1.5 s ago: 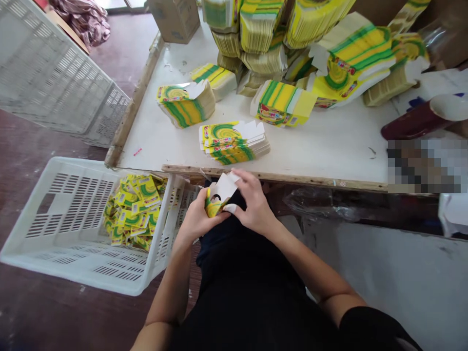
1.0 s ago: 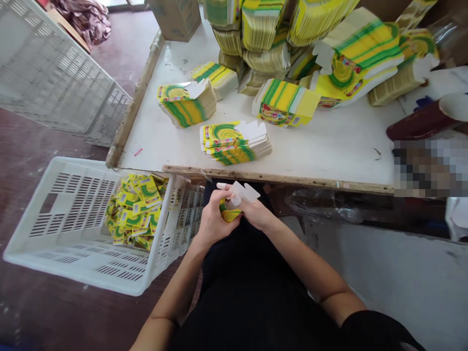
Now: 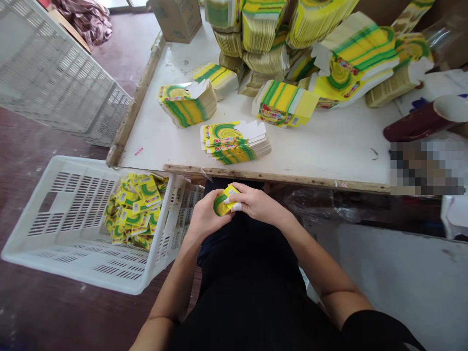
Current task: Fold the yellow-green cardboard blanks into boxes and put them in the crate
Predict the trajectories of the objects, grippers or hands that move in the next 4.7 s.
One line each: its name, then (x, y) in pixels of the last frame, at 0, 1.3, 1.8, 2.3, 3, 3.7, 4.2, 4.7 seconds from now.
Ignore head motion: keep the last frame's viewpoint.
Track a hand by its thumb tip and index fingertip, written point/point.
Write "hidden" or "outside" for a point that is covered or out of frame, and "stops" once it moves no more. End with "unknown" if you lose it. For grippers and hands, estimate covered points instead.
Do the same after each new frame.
yellow-green cardboard box: (231, 133) (222, 137) (186, 191) (199, 192) (216, 194) (232, 203) (223, 198) (219, 203)
left hand: (230, 211)/(226, 194) (222, 196)/(215, 182) (176, 186)/(197, 180) (199, 190)/(197, 193) (229, 213)/(222, 195) (234, 212)/(229, 198) (224, 206)/(218, 189) (225, 212)/(220, 196)
right hand: (230, 206)/(223, 205) (236, 148)/(227, 135) (199, 217)/(199, 192) (207, 206)/(204, 201) (220, 203)/(214, 181) (228, 193)/(208, 184) (226, 198)/(210, 181) (228, 207)/(221, 203)

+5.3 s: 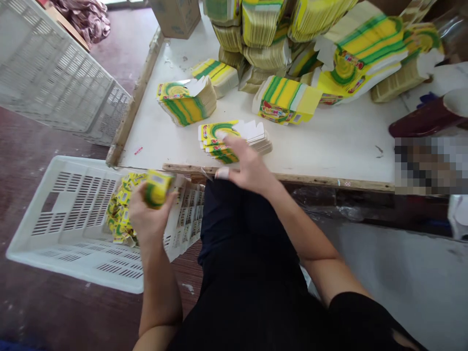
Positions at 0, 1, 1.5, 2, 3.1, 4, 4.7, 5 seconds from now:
yellow-green cardboard box: (230, 130) (191, 188) (198, 190) (215, 196) (223, 200) (163, 187) hidden hidden
yellow-green cardboard box: hidden (228, 133) (228, 133) (228, 133) (228, 133) (228, 133) (194, 191) (190, 191)
left hand: (179, 194)/(154, 183) (173, 187)/(192, 172) (183, 200)/(195, 182) (180, 199)/(198, 176) (230, 208)/(224, 190) (184, 194)/(159, 182) (205, 192)/(208, 175) (178, 191)/(195, 183)
right hand: (217, 172)/(211, 144) (218, 198)/(215, 199) (209, 208)/(209, 191) (230, 191)/(221, 194) (227, 203)/(211, 189) (220, 167)/(217, 146) (219, 195)/(221, 195) (207, 214)/(212, 198)

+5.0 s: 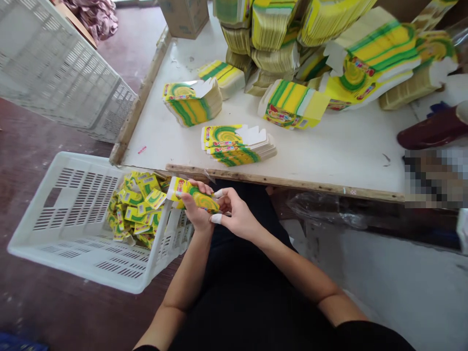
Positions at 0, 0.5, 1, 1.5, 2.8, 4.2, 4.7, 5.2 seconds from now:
yellow-green cardboard box: (195, 196) (220, 200) (230, 202) (222, 205) hidden hidden hidden hidden
yellow-green cardboard box: (233, 136) (233, 136) (233, 136) (233, 136) (228, 134) (195, 198) (215, 202) (223, 200)
left hand: (181, 194)/(198, 185) (194, 204)/(201, 186) (232, 217)/(223, 192) (229, 216)/(224, 198) (153, 195)/(119, 188) (196, 195)/(199, 188) (204, 200)/(206, 198) (233, 217)/(225, 200)
right hand: (209, 217)/(215, 201) (240, 194)/(234, 199) (228, 200)/(220, 186) (224, 210)/(215, 194) (238, 136)/(238, 134) (211, 217)/(213, 209) (239, 197)/(235, 203) (228, 205)/(227, 182)

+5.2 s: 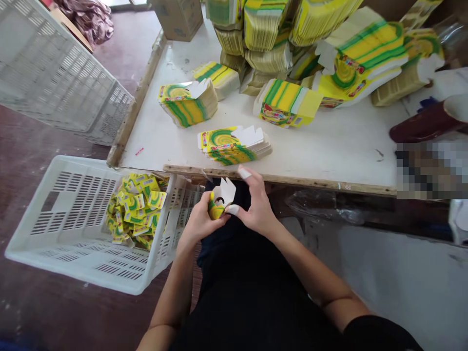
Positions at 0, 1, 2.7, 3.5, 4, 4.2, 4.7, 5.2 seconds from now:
yellow-green cardboard box: (230, 138) (230, 138) (230, 138) (222, 139) (190, 189) (188, 194) stops
right hand: (226, 203)/(224, 181) (231, 205)/(220, 194) (224, 154)/(221, 139) (235, 146)/(228, 140) (210, 200)/(214, 193) (206, 208)/(212, 200) (208, 215)/(217, 207) (205, 217)/(208, 201)

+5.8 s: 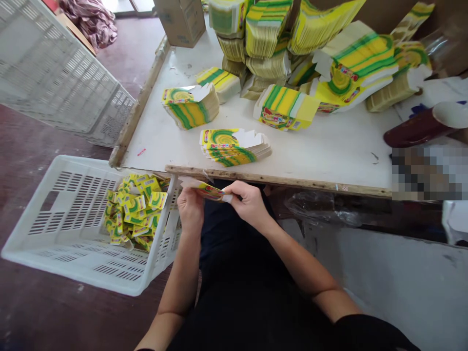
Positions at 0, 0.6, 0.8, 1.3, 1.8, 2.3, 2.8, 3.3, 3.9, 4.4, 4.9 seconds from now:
yellow-green cardboard box: (205, 190) (229, 189) (231, 195) (226, 195) (222, 198) (219, 199) hidden hidden hidden hidden hidden
yellow-green cardboard box: (231, 138) (231, 138) (231, 138) (231, 138) (231, 138) (231, 138) (223, 138) (221, 140) (211, 160) (209, 162) (196, 190)
left hand: (177, 187)/(194, 184) (236, 205)/(218, 183) (237, 207)/(223, 185) (232, 209)/(225, 191) (225, 208)/(221, 190) (222, 208)/(215, 189) (190, 192)/(171, 176) (217, 193)/(213, 182) (212, 178)/(215, 168) (214, 172)/(214, 178) (197, 189)/(210, 172)
right hand: (225, 193)/(220, 199) (226, 188)/(219, 175) (222, 195)/(211, 183) (220, 206)/(212, 184) (227, 204)/(216, 196) (224, 209)/(213, 195) (229, 147)/(228, 144) (234, 144)/(229, 143) (229, 171)/(224, 171) (222, 176)/(217, 169) (222, 204)/(223, 206)

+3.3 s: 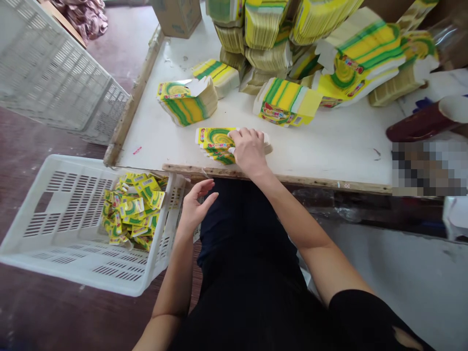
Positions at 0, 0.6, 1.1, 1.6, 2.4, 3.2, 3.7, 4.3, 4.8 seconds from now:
yellow-green cardboard box: (222, 137) (212, 159) (210, 161) (197, 192) (199, 191) (216, 186) (217, 192) (230, 192) (237, 194)
left hand: (217, 193)/(213, 181) (212, 177)/(215, 166) (214, 171)/(214, 177) (197, 189)/(211, 171) (167, 186)/(195, 180) (204, 190)/(210, 185) (202, 186)/(202, 187) (240, 209)/(229, 189) (237, 209)/(231, 189)
right hand: (235, 142)/(229, 140) (230, 170)/(224, 170) (223, 175)/(217, 167) (223, 204)/(224, 206) (216, 209)/(211, 203) (222, 196)/(223, 191) (238, 192)/(232, 198) (236, 199)/(235, 176) (231, 198)/(224, 175)

